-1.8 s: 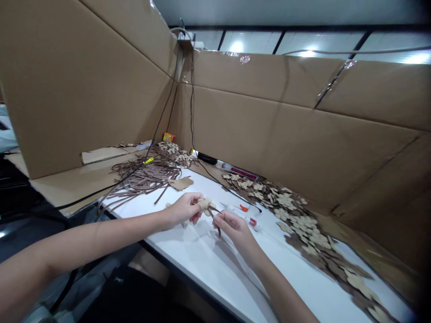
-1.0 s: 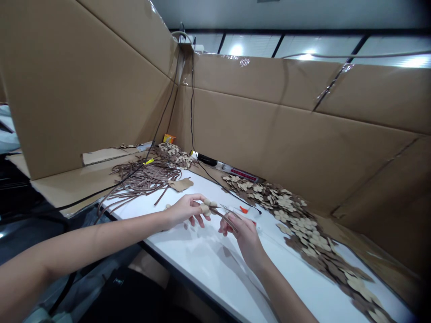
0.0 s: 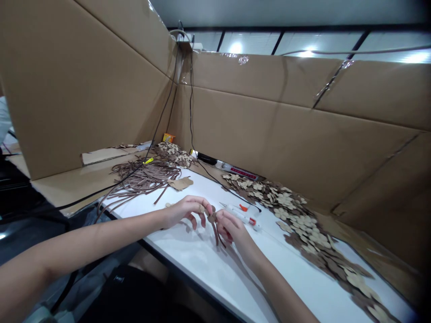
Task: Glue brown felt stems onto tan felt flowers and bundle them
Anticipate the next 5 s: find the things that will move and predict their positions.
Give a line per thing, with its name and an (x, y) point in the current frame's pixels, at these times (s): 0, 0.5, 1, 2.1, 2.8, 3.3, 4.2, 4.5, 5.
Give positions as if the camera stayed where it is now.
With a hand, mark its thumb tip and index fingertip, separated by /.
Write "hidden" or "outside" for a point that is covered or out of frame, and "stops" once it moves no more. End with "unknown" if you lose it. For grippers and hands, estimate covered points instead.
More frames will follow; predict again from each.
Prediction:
felt flower with brown stems: (211, 215) (210, 213) (210, 214) (207, 217) (207, 217) (208, 218) (210, 220) (206, 219) (189, 153)
left hand: (204, 212)/(211, 214) (214, 214)/(211, 203) (215, 214)/(212, 205) (212, 217)/(210, 208) (213, 217)/(211, 211) (213, 220)/(211, 215) (213, 219)/(213, 216) (211, 220)/(210, 218) (193, 153)/(192, 153)
right hand: (215, 212)/(217, 224) (213, 214)/(215, 225) (215, 214)/(216, 224) (213, 216)/(215, 226) (211, 219)/(209, 223) (210, 221)/(210, 223) (209, 220)/(209, 226) (212, 220)/(211, 237) (250, 207)/(246, 226)

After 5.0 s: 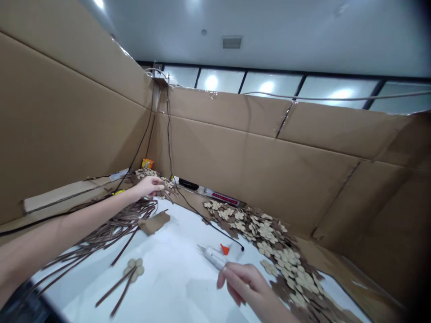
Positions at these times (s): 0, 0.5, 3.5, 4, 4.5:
brown cardboard scrap: (154, 223) (154, 223) (162, 215) (161, 219) (159, 220)
left hand: (166, 187)/(165, 186) (153, 170)/(151, 169) (164, 220)/(162, 219) (161, 222)/(164, 215) (163, 227)/(164, 216)
right hand: (221, 267)/(219, 292) (231, 213)/(230, 220) (179, 296)/(168, 304) unknown

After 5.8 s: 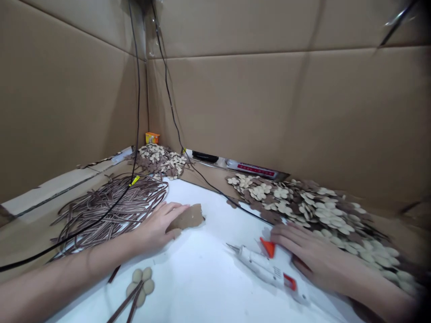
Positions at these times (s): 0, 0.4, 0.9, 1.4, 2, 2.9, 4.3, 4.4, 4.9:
white hot glue gun: (267, 268) (249, 257) (232, 252) (233, 250) (232, 250) (232, 248) (233, 253) stops
right hand: (297, 254)/(269, 243) (266, 252)/(252, 245) (243, 247)/(239, 246) (244, 245)/(238, 245) (245, 245)/(237, 244) (240, 244)/(237, 245) (253, 249)/(235, 242) (253, 249)/(236, 242) (249, 247)/(237, 243)

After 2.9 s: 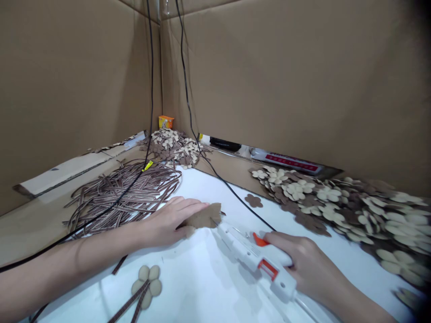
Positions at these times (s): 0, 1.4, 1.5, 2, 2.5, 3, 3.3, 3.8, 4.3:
white hot glue gun: (256, 257) (257, 263) (257, 263) (258, 261) (257, 261) (257, 262) (256, 260) (256, 261) (276, 245)
right hand: (268, 254)/(263, 254) (284, 262)/(261, 249) (285, 262)/(261, 249) (280, 259)/(262, 251) unknown

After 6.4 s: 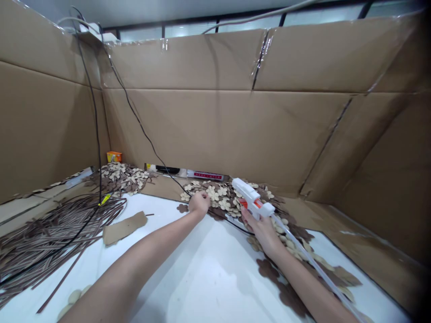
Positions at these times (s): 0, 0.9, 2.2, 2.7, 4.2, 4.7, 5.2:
white hot glue gun: (251, 199) (252, 202) (203, 253) (210, 267) hidden (206, 265) (208, 269)
tan felt flower: hidden (208, 203) (164, 258) stops
left hand: (211, 198)/(207, 197) (212, 199)/(214, 202) (142, 281)/(162, 262) stops
right hand: (241, 208)/(239, 200) (240, 211)/(240, 208) (197, 257)/(202, 262) (205, 269)/(201, 268) unknown

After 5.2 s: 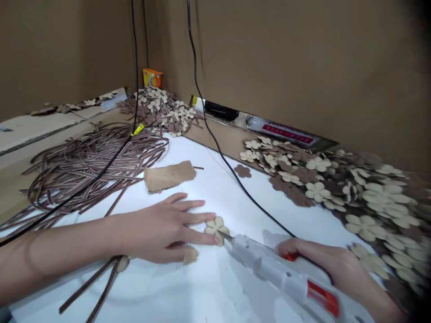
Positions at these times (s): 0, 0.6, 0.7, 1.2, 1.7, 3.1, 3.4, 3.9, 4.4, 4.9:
white hot glue gun: (293, 276) (294, 276) (294, 275) (280, 227) (327, 215) (301, 236) stops
brown cardboard scrap: (170, 177) (170, 177) (170, 177) (170, 177) (170, 177) (161, 126) (164, 143) (210, 172) stops
left hand: (195, 255)/(221, 243) (192, 254)/(220, 243) (192, 253)/(219, 243) (193, 254)/(221, 244) (193, 258)/(217, 250) (144, 151)/(121, 156) (159, 153)/(149, 157) (200, 168)/(196, 164) (166, 158)/(171, 154) (115, 138)/(121, 143)
right hand: (292, 263)/(283, 261) (291, 264)/(285, 265) (289, 264)/(285, 265) (275, 247)/(278, 242) (315, 233)/(314, 225) (194, 160)/(200, 163) (388, 14)/(370, 49) (295, 71)/(262, 60) outside/(342, 50) unknown

